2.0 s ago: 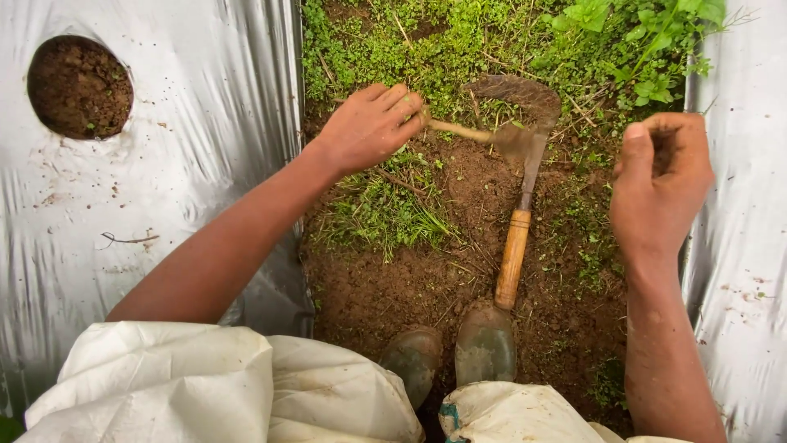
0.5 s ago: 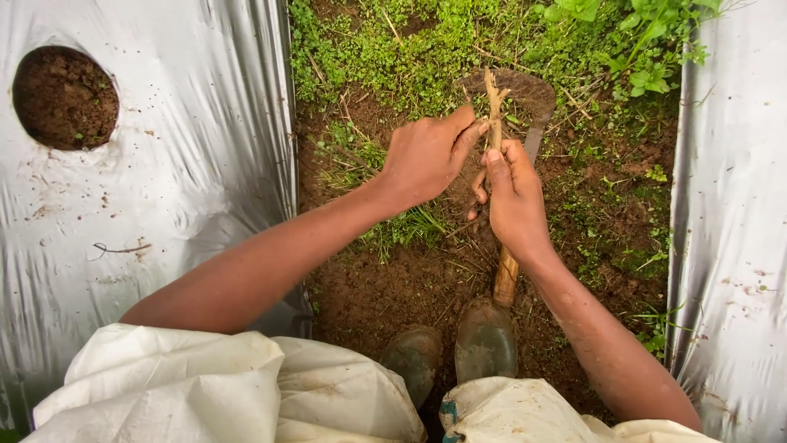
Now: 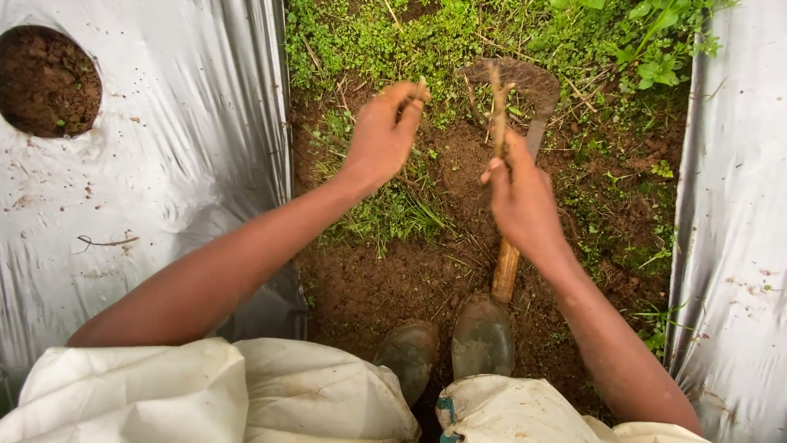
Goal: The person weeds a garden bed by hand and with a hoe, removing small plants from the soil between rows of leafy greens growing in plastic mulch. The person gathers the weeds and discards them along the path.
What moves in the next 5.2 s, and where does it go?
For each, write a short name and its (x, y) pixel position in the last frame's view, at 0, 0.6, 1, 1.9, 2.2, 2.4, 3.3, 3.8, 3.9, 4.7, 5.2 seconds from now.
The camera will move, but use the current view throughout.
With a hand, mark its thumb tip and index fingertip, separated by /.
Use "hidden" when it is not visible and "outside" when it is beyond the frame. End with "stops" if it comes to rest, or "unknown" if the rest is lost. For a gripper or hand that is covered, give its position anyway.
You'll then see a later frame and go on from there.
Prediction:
sickle with wooden handle: (531, 148) (531, 148) (531, 148) (531, 148) (531, 148) (531, 148) (531, 148) (531, 148) (531, 148) (531, 148) (520, 176)
thick pale stick: (499, 123) (388, 219) stops
thin dark twig: hidden (476, 106) (476, 106) (472, 122) (500, 99) (568, 62) (450, 132) (447, 140) (446, 137) (397, 200) (397, 200)
left hand: (417, 111)/(432, 108) (409, 159)/(418, 153) (435, 211)/(424, 167) (403, 221)/(420, 168) (399, 235)/(420, 170) (426, 152)/(413, 76) (426, 137)/(432, 140) (429, 142)/(437, 138) (424, 137)/(431, 134) (387, 133)/(400, 98) (416, 211)/(415, 168)
right hand: (496, 167)/(486, 141) (427, 210)/(416, 199) (500, 147)/(500, 123) (483, 140)/(482, 127) (496, 109)/(492, 99) (548, 74)/(543, 59) (467, 137)/(463, 126) (462, 145)/(460, 150) (462, 145)/(458, 150) (421, 193)/(411, 166) (512, 201)/(538, 188)

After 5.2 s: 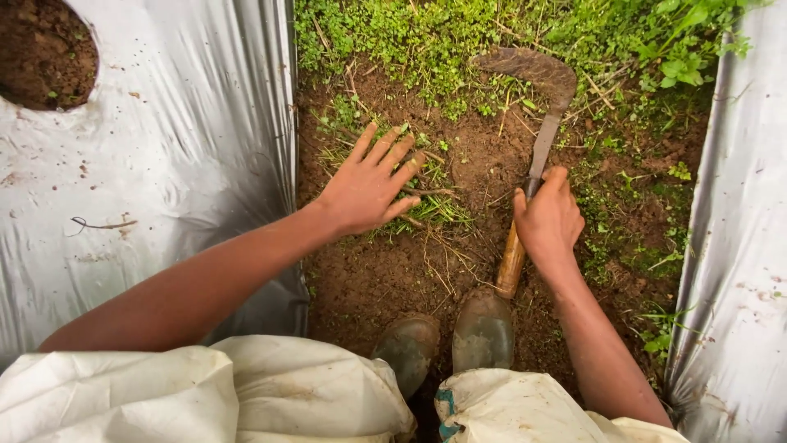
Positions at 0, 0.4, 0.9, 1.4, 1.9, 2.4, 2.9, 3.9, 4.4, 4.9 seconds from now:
sickle with wooden handle: (536, 170) (549, 164) (467, 153) (450, 184) (451, 191) (459, 190) (467, 186) (461, 139) hidden hidden
thick pale stick: (409, 219) (409, 219) (409, 219) (365, 183) (369, 157) (384, 140) (397, 112) (389, 32) hidden hidden
thin dark twig: (430, 192) (430, 192) (430, 192) (398, 182) (401, 158) (415, 147) (424, 121) hidden hidden hidden
bunch of pulled weeds and twigs: (403, 185) (403, 185) (403, 185) (375, 159) (380, 144) (390, 133) (398, 108) (396, 40) hidden hidden
left hand: (423, 201)/(424, 156) (411, 199)/(396, 155) (386, 221)/(331, 193) (413, 192)/(349, 172) (418, 177)/(361, 145) (416, 163)/(363, 126) (421, 146)/(369, 105) (410, 114)/(351, 85) (398, 30)/outside unknown
right hand: (518, 195)/(545, 183) (540, 190)/(553, 173) (481, 169)/(480, 150) (466, 205)/(471, 179) (465, 218)/(473, 190) (470, 222)/(479, 195) (473, 224)/(484, 194) (467, 212)/(475, 174) (537, 167)/(562, 81) unknown

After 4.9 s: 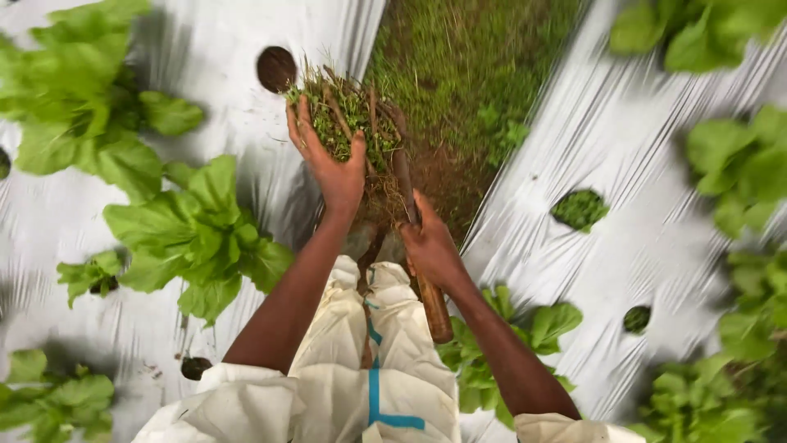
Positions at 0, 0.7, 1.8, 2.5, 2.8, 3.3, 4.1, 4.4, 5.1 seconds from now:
sickle with wooden handle: (408, 203) outside outside outside outside outside outside outside outside
thick pale stick: (337, 111) outside outside outside outside outside outside outside outside
bunch of pulled weeds and twigs: (347, 121) outside outside outside outside outside outside outside outside
left hand: (356, 130)/(302, 96) outside outside outside outside outside outside outside outside
right hand: (405, 223)/(415, 192) outside/(100, 421) outside outside outside outside outside outside outside

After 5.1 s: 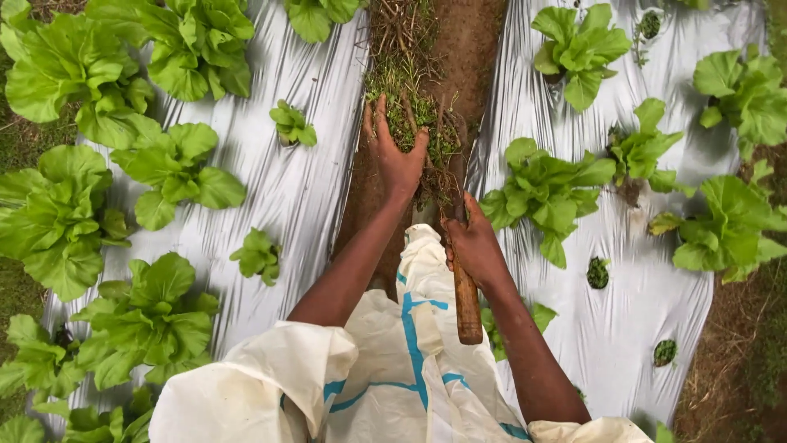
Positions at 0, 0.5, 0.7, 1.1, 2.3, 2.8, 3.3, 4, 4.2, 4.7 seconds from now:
sickle with wooden handle: (460, 207) (504, 54) (498, 14) outside (422, 25) outside outside outside outside outside
thick pale stick: (409, 117) outside outside hidden hidden hidden hidden hidden hidden hidden
bunch of pulled weeds and twigs: (412, 123) (440, 25) outside outside (391, 58) (406, 58) stops
left hand: (423, 130)/(382, 92) outside outside outside (385, 36)/(373, 44) outside outside outside outside outside
right hand: (454, 219)/(469, 194) (496, 57)/(504, 41) (492, 16)/(498, 10) outside (423, 32)/(421, 18) outside outside outside outside outside

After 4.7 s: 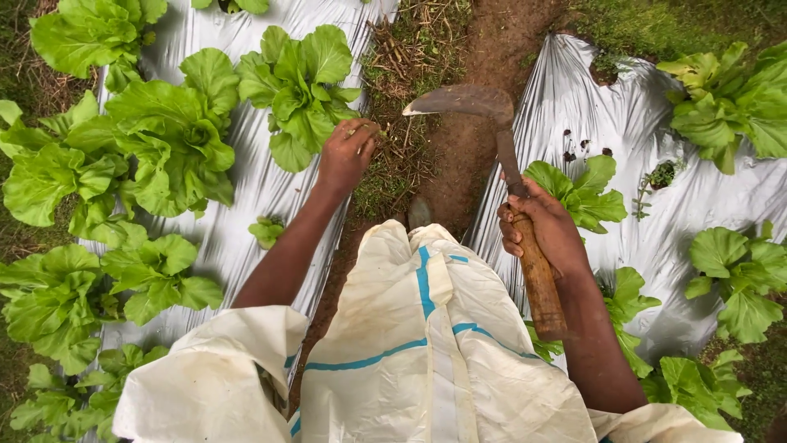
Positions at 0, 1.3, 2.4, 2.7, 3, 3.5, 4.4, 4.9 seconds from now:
sickle with wooden handle: (514, 185) (500, 203) (555, 175) (543, 174) (515, 169) (518, 159) (543, 202) (539, 209)
left hand: (370, 135)/(377, 129) (420, 130)/(426, 117) (366, 197)/(360, 167) (377, 162)/(372, 145) (387, 104)/(384, 88) (436, 206)/(445, 157) (426, 171)/(451, 125) (415, 70)/(425, 62)
right hand: (508, 201)/(503, 178) (496, 228)/(488, 190) (546, 202)/(543, 160) (533, 201)/(534, 160) (517, 188)/(516, 155) (534, 176)/(535, 158) (566, 194)/(582, 199) (559, 202)/(575, 207)

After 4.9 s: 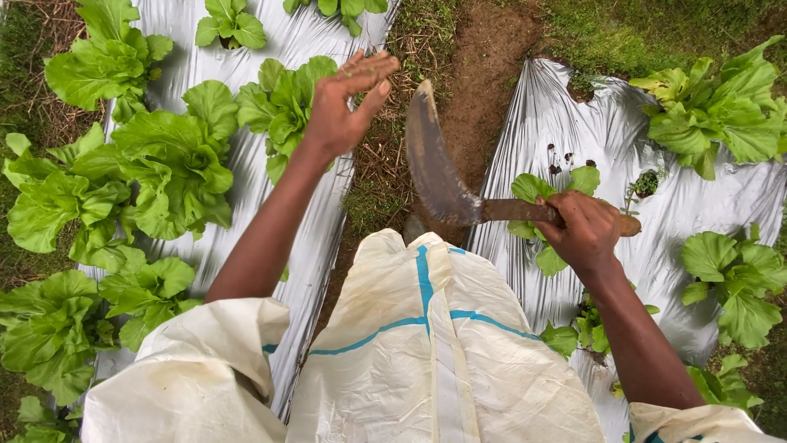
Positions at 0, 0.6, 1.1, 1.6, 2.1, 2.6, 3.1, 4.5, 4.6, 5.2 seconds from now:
sickle with wooden handle: (516, 210) (521, 202) (504, 178) (503, 208) (519, 256) (389, 237) (306, 283) outside outside outside
left hand: (387, 83)/(398, 77) (399, 90)/(399, 77) (419, 137)/(431, 126) (314, 216)/(324, 210) (304, 344)/(302, 340) (312, 441)/(317, 433) outside outside outside outside
right hand: (534, 203)/(549, 206) (534, 209)/(550, 214) (496, 195)/(502, 199) (492, 215)/(499, 228) (514, 264)/(519, 277) (389, 250)/(399, 247) (316, 293)/(323, 281) outside outside outside

